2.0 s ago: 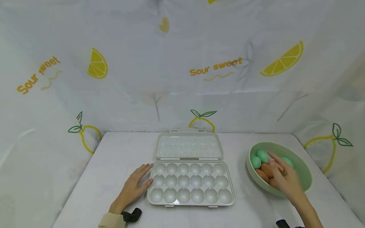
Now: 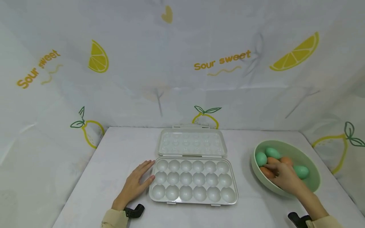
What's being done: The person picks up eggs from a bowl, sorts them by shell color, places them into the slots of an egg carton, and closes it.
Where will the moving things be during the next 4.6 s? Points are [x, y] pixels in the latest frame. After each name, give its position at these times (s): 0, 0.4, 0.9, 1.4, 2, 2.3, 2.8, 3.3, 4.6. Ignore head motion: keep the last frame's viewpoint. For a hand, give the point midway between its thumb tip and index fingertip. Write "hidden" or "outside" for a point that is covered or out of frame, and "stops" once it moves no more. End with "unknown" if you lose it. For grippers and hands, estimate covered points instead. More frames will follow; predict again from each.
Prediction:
brown egg: [267, 172] [267, 172] [268, 169] [267, 159] [239, 153] [222, 154] [197, 159] [171, 160] [162, 164]
right hand: [271, 174] [270, 174] [272, 171] [272, 159] [243, 153] [224, 154] [199, 160] [172, 159] [164, 163]

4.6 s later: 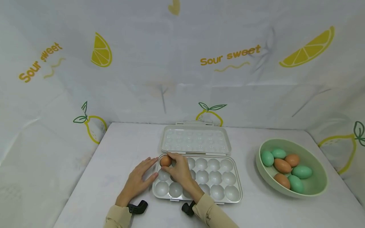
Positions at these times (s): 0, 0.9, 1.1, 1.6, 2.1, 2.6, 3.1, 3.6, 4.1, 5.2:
brown egg: [282, 181] [282, 181] [282, 181] [282, 181] [282, 181] [285, 181] [284, 180] [283, 179] [284, 178] [268, 157]
right hand: [168, 160] [192, 157] [206, 155] [251, 155] [282, 167] [288, 176] [287, 177] [289, 179] [289, 175] [271, 157]

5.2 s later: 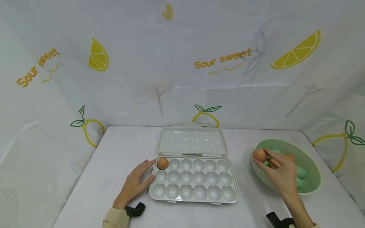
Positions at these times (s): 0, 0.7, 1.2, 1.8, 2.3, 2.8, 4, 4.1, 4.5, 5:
brown egg: [260, 156] [221, 151] [198, 153] [176, 158] [171, 161] [175, 163] stops
right hand: [265, 157] [225, 152] [201, 154] [178, 159] [174, 161] [178, 164] [178, 163] [179, 163] [193, 158] [223, 153]

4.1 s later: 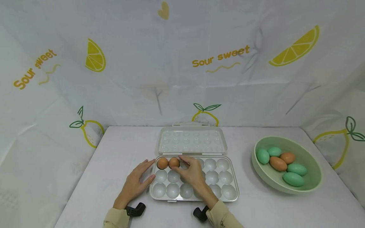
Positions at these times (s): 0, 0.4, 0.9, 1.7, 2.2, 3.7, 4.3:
right hand: [179, 162] [193, 157] [223, 152] [259, 149] [273, 153] [288, 164] [284, 167]

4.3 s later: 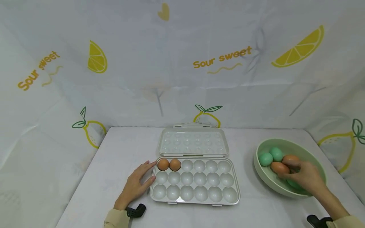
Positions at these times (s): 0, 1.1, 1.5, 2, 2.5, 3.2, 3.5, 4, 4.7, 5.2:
brown egg: [280, 168] [279, 167] [283, 161] [282, 160] [281, 158] [268, 154] [259, 154] [235, 156] [209, 160] [190, 162]
right hand: [287, 169] [285, 169] [289, 163] [288, 161] [288, 158] [275, 155] [265, 155] [241, 157] [212, 161] [194, 163]

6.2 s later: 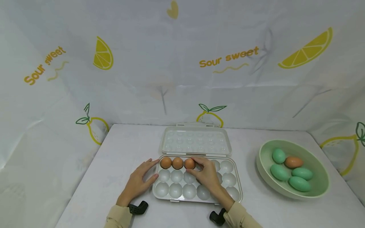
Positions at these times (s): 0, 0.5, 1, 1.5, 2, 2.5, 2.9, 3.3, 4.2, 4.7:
right hand: [192, 164] [192, 165] [198, 163] [218, 157] [248, 150] [279, 151] [298, 156] [301, 159] [294, 163] [290, 160]

